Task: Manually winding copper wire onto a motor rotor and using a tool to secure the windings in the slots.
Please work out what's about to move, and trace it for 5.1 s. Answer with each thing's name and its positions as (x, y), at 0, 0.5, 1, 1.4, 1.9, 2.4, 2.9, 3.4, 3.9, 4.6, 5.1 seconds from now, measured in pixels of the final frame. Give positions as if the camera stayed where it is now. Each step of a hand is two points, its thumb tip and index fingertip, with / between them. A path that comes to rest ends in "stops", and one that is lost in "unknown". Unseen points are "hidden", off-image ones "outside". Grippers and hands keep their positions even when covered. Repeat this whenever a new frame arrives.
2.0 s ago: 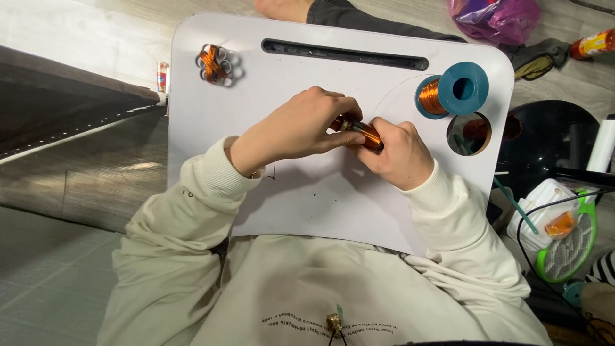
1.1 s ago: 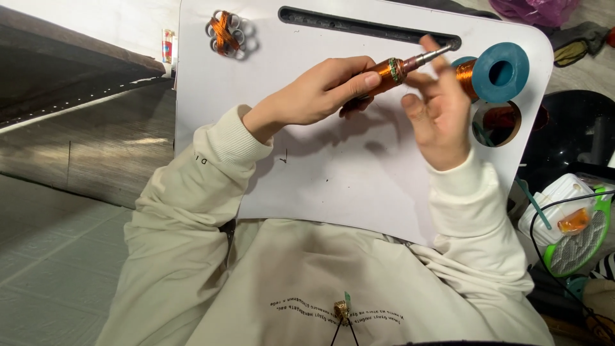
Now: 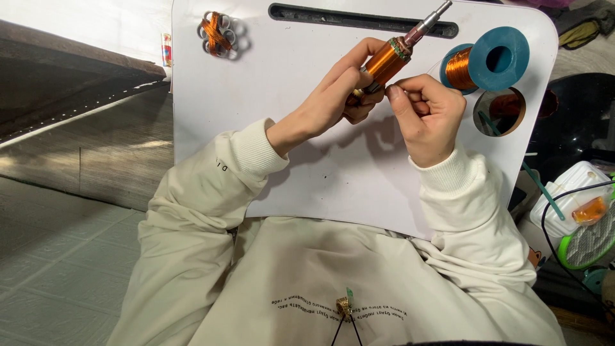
left hand: (366, 77)/(389, 72) (384, 61)/(382, 82) (371, 80)/(397, 59) (376, 88)/(399, 68) (382, 72)/(401, 42) (372, 86)/(395, 65) (373, 86)/(392, 57) (359, 80)/(384, 62) (361, 71)/(391, 55) (376, 66)/(396, 53) (361, 72)/(388, 45)
right hand: (393, 87)/(397, 100) (400, 79)/(404, 92) (396, 79)/(398, 90) (388, 84)/(391, 95) (398, 77)/(400, 88) (381, 84)/(379, 92) (383, 82)/(381, 92) (380, 77)/(377, 91) (382, 77)/(382, 86) stops

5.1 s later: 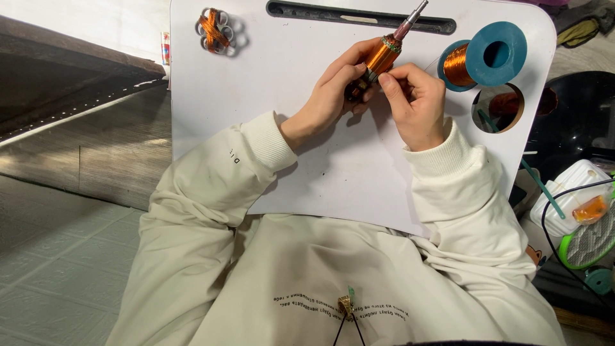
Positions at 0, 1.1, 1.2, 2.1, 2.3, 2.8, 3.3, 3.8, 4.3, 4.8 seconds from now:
left hand: (361, 69)/(388, 42) (365, 69)/(390, 50) (368, 70)/(387, 53) (363, 51)/(388, 49) (373, 60)/(384, 62) (368, 53)/(389, 53) (365, 47)/(388, 47) (365, 73)/(390, 52) (361, 67)/(386, 55) (370, 72)/(386, 45)

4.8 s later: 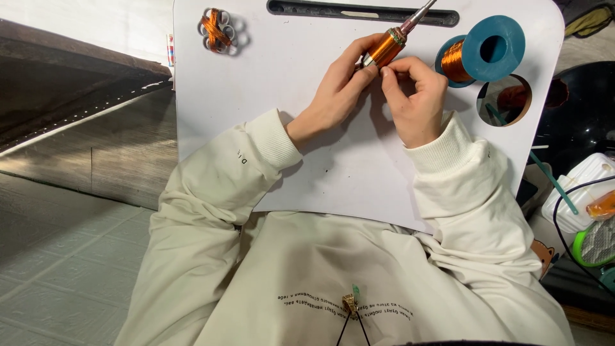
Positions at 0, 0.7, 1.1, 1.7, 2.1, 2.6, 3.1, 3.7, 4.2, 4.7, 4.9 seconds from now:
copper-wound motor rotor: (387, 49) (369, 45) (345, 35) (187, 32) (152, 33) (347, 78) (349, 83) (353, 81) stops
teal spool of copper wire: (480, 53) (480, 53) (472, 64) (509, 70) (530, 52) stops
left hand: (371, 66)/(387, 38) (372, 59)/(375, 38) (348, 47)/(353, 43) (185, 44)/(209, 51) (147, 41)/(179, 37) (343, 90)/(358, 86) (339, 102)/(358, 90) (348, 102)/(362, 97) (350, 97)/(370, 68) (343, 103)/(366, 68) (344, 99)/(365, 70)
right hand: (386, 69)/(385, 75) (398, 73)/(405, 58) (472, 69)/(476, 70) (520, 46)/(532, 67) (544, 30)/(549, 38) (354, 96)/(359, 100) (356, 98)/(360, 109) (356, 99)/(361, 110) (361, 94)/(364, 105) (362, 100)/(368, 111) (362, 99)/(366, 110)

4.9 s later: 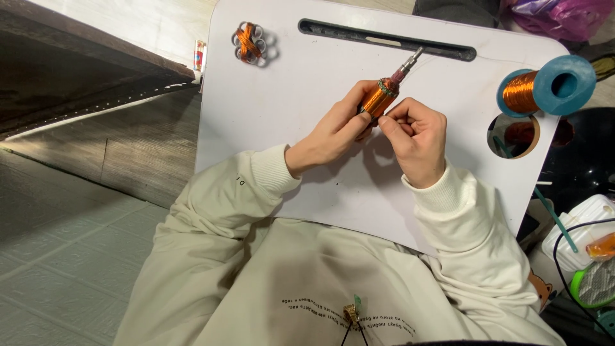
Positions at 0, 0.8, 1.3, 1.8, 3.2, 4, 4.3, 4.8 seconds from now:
left hand: (367, 116)/(389, 91) (365, 109)/(383, 102) (370, 99)/(385, 103) (366, 108)/(375, 109) (368, 112)/(368, 116) (365, 111)/(375, 111) (367, 114)/(376, 117) (376, 112)/(380, 89)
right hand: (382, 117)/(385, 128) (379, 119)/(379, 127) (380, 114)/(379, 118) (377, 115)/(381, 128) (380, 112)/(382, 124) (377, 111)/(378, 121) (375, 117)/(375, 126) (374, 117)/(371, 129)

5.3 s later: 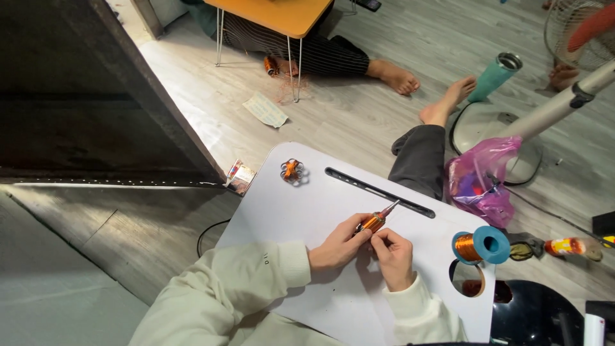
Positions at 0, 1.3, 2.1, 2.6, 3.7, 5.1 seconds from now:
left hand: (369, 229)/(378, 220) (371, 222)/(384, 210) (370, 217)/(383, 215) (369, 227)/(383, 221) (370, 229)/(380, 226) (369, 231)/(378, 225)

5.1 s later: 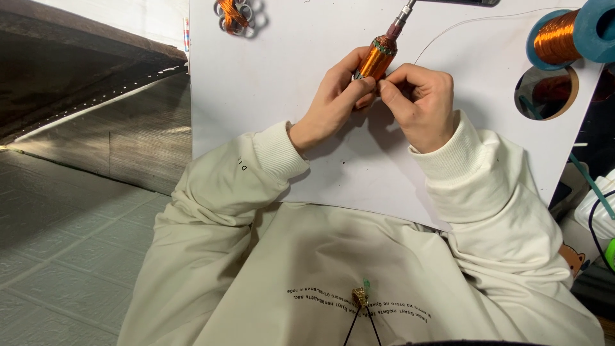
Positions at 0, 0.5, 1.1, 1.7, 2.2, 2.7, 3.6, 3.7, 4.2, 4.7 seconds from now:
left hand: (371, 78)/(386, 60) (375, 66)/(396, 61) (371, 77)/(387, 52) (367, 62)/(387, 41) (366, 86)/(385, 50) (366, 82)/(382, 46) (362, 73)/(382, 40) (362, 73)/(381, 40) (358, 78)/(378, 38) (364, 80)/(376, 34)

